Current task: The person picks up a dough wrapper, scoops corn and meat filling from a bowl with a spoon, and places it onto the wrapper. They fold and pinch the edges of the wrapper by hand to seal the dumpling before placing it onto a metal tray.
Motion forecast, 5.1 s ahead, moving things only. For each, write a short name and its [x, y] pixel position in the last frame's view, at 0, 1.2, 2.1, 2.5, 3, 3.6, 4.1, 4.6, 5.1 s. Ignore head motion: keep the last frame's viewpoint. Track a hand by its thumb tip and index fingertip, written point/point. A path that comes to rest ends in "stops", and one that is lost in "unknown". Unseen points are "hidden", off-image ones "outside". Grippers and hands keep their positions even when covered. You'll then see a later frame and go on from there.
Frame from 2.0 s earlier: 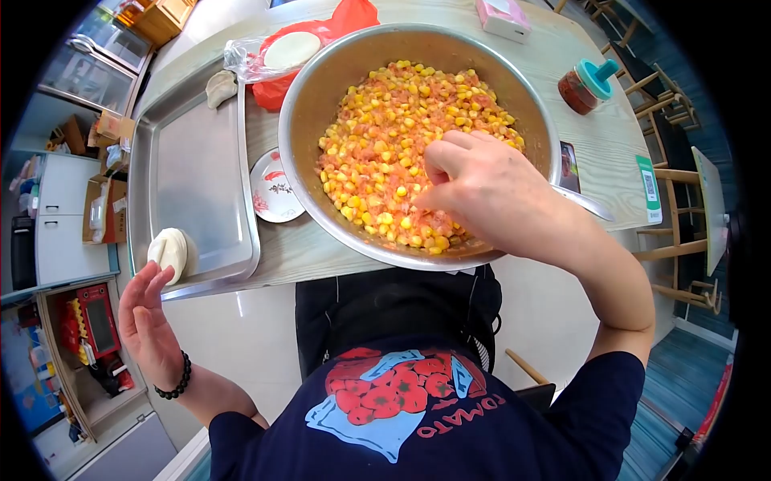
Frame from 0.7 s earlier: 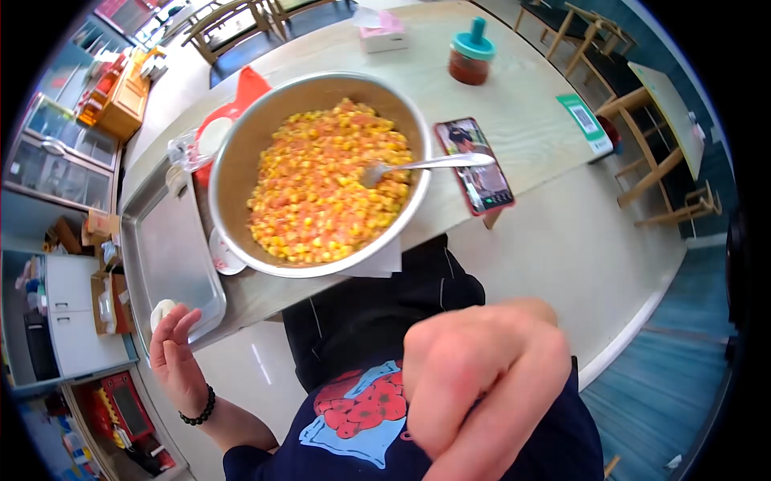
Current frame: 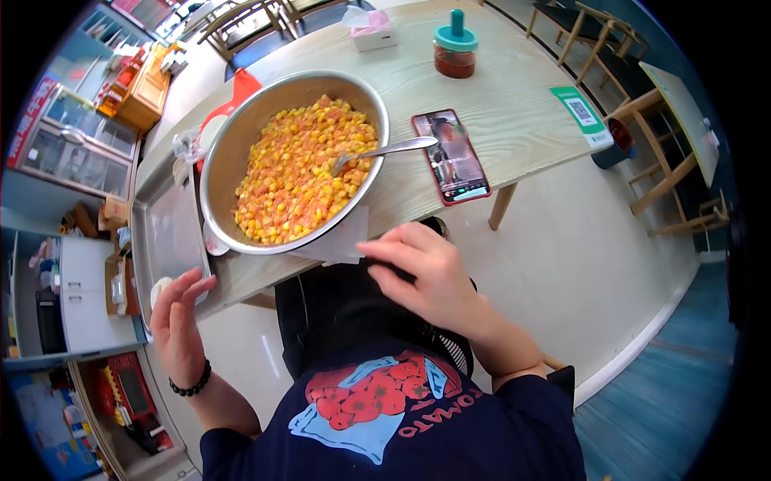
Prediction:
round trash bin with liner: hidden hidden [261, 344] [292, 365] [293, 360] [294, 360] [293, 361] [284, 359] [265, 348]
left hand: [175, 307]/[186, 277] [230, 291]/[232, 286] [272, 370]/[268, 368] [303, 390]/[300, 391] [305, 390]/[303, 389] [305, 390]/[302, 389] [302, 391]/[300, 389] [300, 384]/[296, 382] [219, 372]/[225, 384]
right hand: [381, 270]/[372, 249] [383, 258]/[382, 237] [385, 250]/[369, 227] [342, 255]/[333, 224] [345, 254]/[340, 219] [347, 258]/[340, 221] [357, 252]/[355, 223] [354, 242]/[341, 236] [358, 269]/[350, 249]

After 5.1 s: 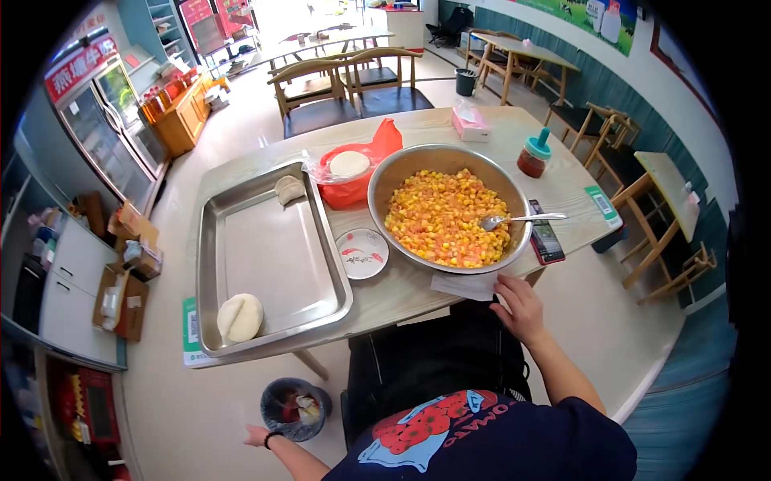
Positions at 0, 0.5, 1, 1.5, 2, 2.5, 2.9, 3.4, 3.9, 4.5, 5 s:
metal spoon: [516, 219] [516, 219] [516, 219] [516, 219] [516, 219] [516, 219] [502, 217] [491, 231] [485, 236] [497, 205] [505, 209]
dough wrapper (dumpling): [348, 164] [348, 164] [353, 157] [341, 161] [248, 140] [366, 244] [422, 256] [489, 307] [495, 301] [476, 215] [477, 212]
left hand: [242, 424]/[244, 439] [354, 157]/[347, 150] [353, 164]/[346, 161] [341, 156]/[333, 157] [242, 134]/[252, 126] [339, 224]/[358, 211] [406, 238]/[418, 226] [488, 292]/[501, 293] [489, 274]/[506, 284] [449, 192]/[478, 189] [452, 188]/[479, 186]
right hand: [493, 306]/[499, 287] [548, 311]/[545, 296] [576, 304]/[570, 297] [603, 259]/[595, 238] [597, 230]/[574, 210] [605, 205]/[580, 187] [540, 214]/[531, 209] [526, 232]/[523, 225] [522, 222]/[510, 226] [529, 207]/[520, 195] [544, 203]/[534, 194]

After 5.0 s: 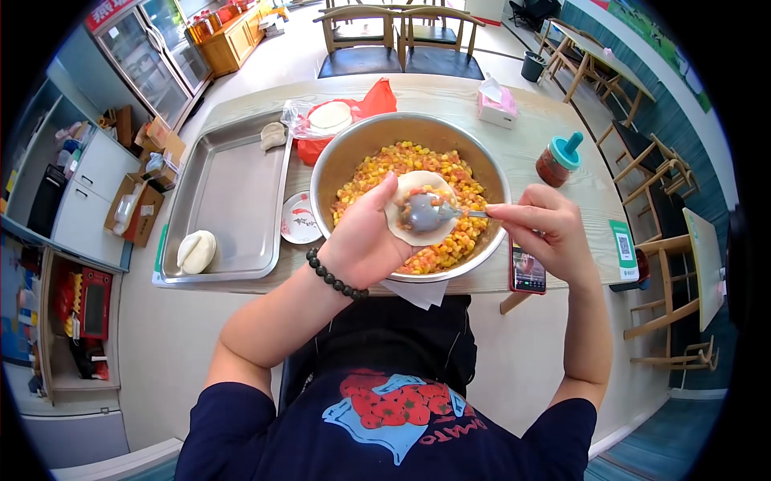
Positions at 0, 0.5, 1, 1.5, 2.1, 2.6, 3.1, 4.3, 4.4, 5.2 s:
metal spoon: [467, 214] [487, 208] [504, 186] [493, 184] [477, 219] [484, 175] [467, 224] [501, 226] stops
dough wrapper (dumpling): [420, 208] [408, 195] [410, 196] [419, 197] [411, 182] [409, 192] [390, 192] [232, 265] [227, 272] [275, 270]
left hand: [390, 174]/[434, 178] [378, 168]/[421, 166] [382, 165]/[423, 168] [397, 160]/[440, 171] [393, 146]/[430, 156] [391, 158]/[427, 165] [367, 158]/[403, 166] [198, 252]/[236, 240] [190, 255]/[233, 245] [245, 235]/[294, 237]
right hand: [512, 225]/[495, 209] [532, 227]/[519, 207] [547, 217]/[538, 195] [539, 211]/[532, 194] [511, 231]/[499, 224] [526, 206]/[508, 195] [497, 239]/[499, 229] [287, 273]/[286, 228] [288, 258]/[292, 217] [331, 355]/[314, 257]

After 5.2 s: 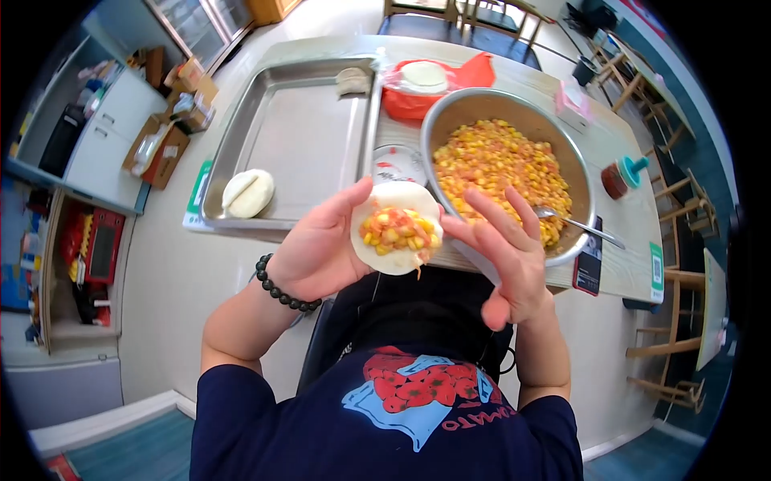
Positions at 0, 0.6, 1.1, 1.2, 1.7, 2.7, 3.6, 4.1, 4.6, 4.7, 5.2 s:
dough wrapper (dumpling): [396, 227] [568, 220] [573, 212] [571, 214] [573, 220] [565, 223] [570, 241] [564, 245] stops
left hand: [368, 178]/[423, 194] [565, 196]/[568, 209] [577, 221]/[571, 199] [578, 225]/[568, 200] [571, 227]/[560, 200] [567, 245]/[570, 204] [581, 254]/[578, 252] [572, 261]/[574, 260] [578, 252]/[579, 249] stops
right hand: [484, 335]/[463, 222] [577, 234]/[587, 227] [586, 252]/[599, 240] [582, 252]/[596, 239] [586, 250]/[598, 256] [578, 246]/[596, 245] [578, 271]/[595, 268] [577, 266]/[595, 263] [572, 272]/[592, 269] [581, 266]/[600, 263] [577, 267]/[592, 264]

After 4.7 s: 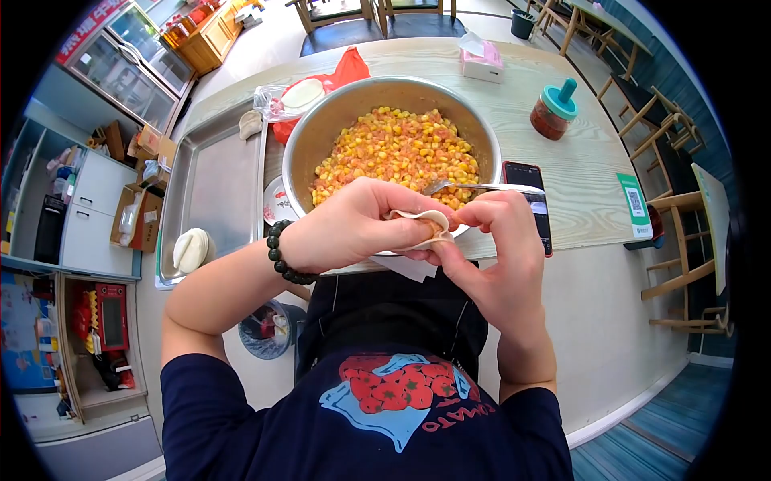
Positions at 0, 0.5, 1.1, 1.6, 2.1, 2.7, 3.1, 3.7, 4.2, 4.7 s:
dough wrapper (dumpling): [422, 228] [416, 228] [427, 223] [426, 221] [418, 218] [411, 220] [399, 233] [399, 242] [361, 199] [372, 231]
left hand: [431, 226]/[449, 224] [420, 230]/[444, 220] [423, 224]/[450, 214] [424, 217]/[452, 207] [406, 210]/[440, 203] [393, 179]/[443, 188] [384, 183]/[433, 200] [380, 190]/[424, 214] [342, 164]/[384, 146] [369, 190]/[416, 184]
right hand: [449, 239]/[467, 228] [445, 242]/[458, 233] [446, 233]/[460, 223] [447, 230]/[457, 224] [443, 232]/[448, 222] [429, 217]/[443, 207] [414, 230]/[421, 212] [401, 232]/[403, 213] [393, 224]/[408, 205] [398, 222]/[403, 204]

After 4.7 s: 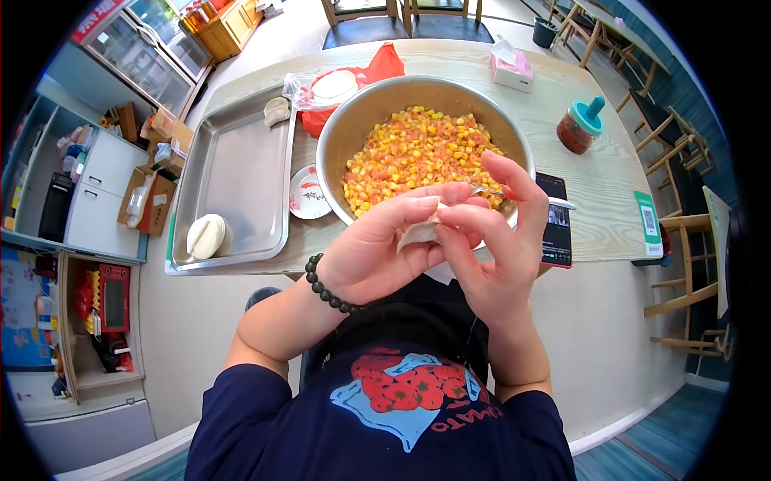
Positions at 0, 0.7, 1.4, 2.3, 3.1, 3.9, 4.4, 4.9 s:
dough wrapper (dumpling): [422, 231] [400, 221] [380, 235] [247, 110] hidden hidden [273, 128] [273, 128]
round dough wrapper: [334, 84] [334, 84] [334, 84] [334, 84] [345, 82] [272, 65] [247, 252] [238, 286]
left hand: [425, 190]/[467, 188] [378, 165]/[433, 178] [364, 175]/[426, 192] [251, 104]/[251, 105] [343, 90]/[337, 85] [254, 56]/[276, 54] [219, 259]/[225, 231] [218, 289]/[237, 256]
right hand: [447, 225]/[457, 208] [439, 239]/[453, 218] [404, 239]/[412, 225] [465, 285]/[530, 217] [540, 284]/[561, 252] [485, 317]/[482, 295] [254, 257]/[259, 246] [298, 232]/[303, 200]

